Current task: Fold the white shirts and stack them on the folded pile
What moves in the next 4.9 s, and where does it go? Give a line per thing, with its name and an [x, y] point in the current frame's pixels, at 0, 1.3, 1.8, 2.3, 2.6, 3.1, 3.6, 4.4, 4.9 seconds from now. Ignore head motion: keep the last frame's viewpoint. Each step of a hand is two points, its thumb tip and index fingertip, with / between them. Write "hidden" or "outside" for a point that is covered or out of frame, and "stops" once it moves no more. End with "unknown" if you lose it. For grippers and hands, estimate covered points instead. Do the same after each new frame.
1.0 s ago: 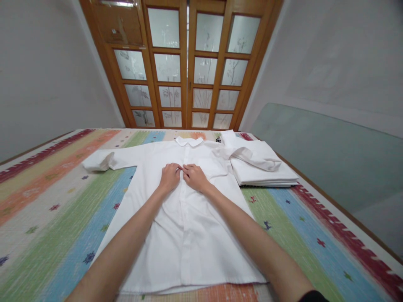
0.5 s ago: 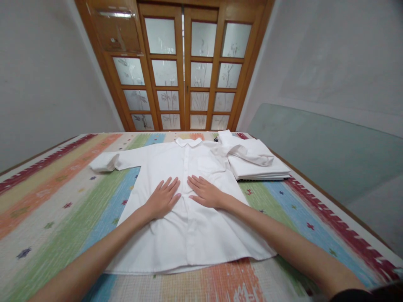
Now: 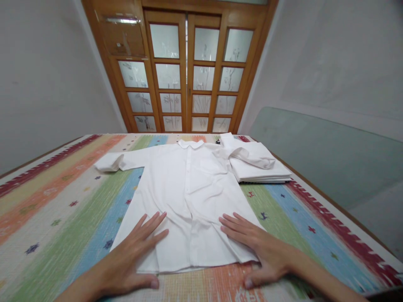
left hand: [155, 283]/[169, 231] [107, 259]/[115, 249] unknown
right hand: [247, 282]/[221, 229] [288, 242]/[275, 236] [287, 242]/[272, 235] [249, 243]/[246, 246] [189, 231]/[202, 230] [192, 221]/[198, 229] [189, 204]/[193, 208] [195, 204]/[196, 208] [195, 206]/[195, 209]

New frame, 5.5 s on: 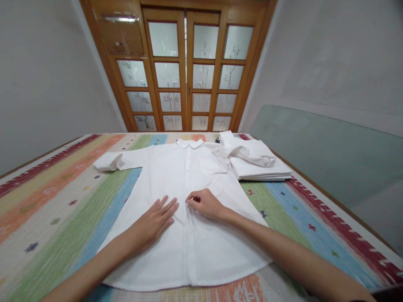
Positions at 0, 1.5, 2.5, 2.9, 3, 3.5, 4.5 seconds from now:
left hand: [172, 221]/[181, 207] [190, 202]/[191, 187] [187, 191]/[186, 192] [186, 189]/[187, 194] [187, 188]/[188, 192] stops
right hand: [190, 202]/[186, 205] [191, 189]/[191, 190] [191, 190]/[191, 192] [191, 190]/[192, 192] [191, 190]/[192, 192] [191, 190]/[191, 192] [189, 192]/[188, 192]

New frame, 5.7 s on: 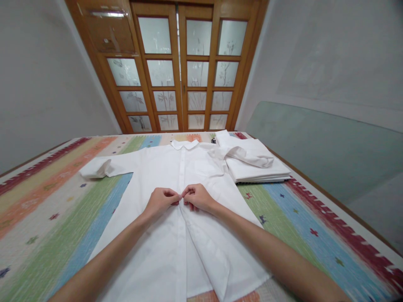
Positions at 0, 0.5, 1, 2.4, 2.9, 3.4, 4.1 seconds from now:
left hand: [183, 196]/[180, 200] [183, 195]/[181, 201] [182, 197]/[180, 203] [184, 196]/[178, 204] [180, 197]/[180, 201] [178, 196]/[177, 200] [173, 206]/[182, 196]
right hand: [185, 200]/[182, 199] [183, 197]/[182, 199] [184, 198]/[182, 200] [182, 201]/[184, 201] [183, 198]/[184, 201] [184, 198]/[184, 201] [184, 214]/[180, 201]

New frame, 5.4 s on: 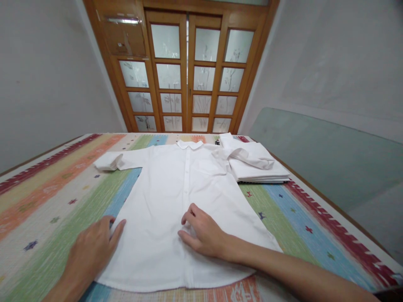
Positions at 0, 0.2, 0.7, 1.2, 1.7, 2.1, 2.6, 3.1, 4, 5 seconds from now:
right hand: [182, 234]/[182, 227] [182, 224]/[182, 216] [192, 219]/[185, 214] [195, 220]/[188, 219] [194, 219]/[187, 219] [191, 217]/[187, 217] [189, 220]/[188, 215] [189, 221]/[189, 213] [189, 223]/[190, 214] [191, 221]/[192, 217]

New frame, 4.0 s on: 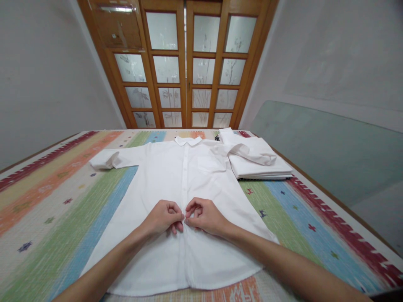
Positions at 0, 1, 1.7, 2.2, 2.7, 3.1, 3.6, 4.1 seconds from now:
right hand: [186, 222]/[187, 213] [189, 220]/[189, 216] [189, 221]/[193, 217] [189, 221]/[191, 218] [187, 221]/[189, 218] [189, 222]/[187, 220] [186, 221]/[183, 221] [186, 221]/[184, 221]

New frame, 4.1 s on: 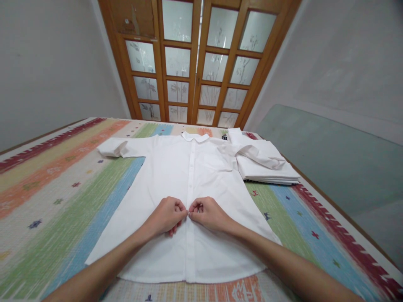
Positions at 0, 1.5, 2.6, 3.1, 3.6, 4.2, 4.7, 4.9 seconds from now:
white long-sleeved button-up shirt: [190, 194] [191, 194] [190, 194] [190, 197] [192, 204] [192, 204] [192, 200] [192, 200]
left hand: [187, 213]/[185, 219] [189, 216]/[182, 230] [178, 196]/[179, 196] [165, 192]/[164, 177] [161, 199]/[162, 184] [146, 160]/[141, 152] [139, 160]/[123, 159] [136, 160]/[118, 165]
right hand: [191, 215]/[189, 215] [192, 216]/[191, 215] [189, 215]/[190, 216] [185, 221]/[191, 224] [188, 231]/[198, 235] [180, 182]/[179, 177] [178, 175]/[180, 164] [178, 175]/[180, 164]

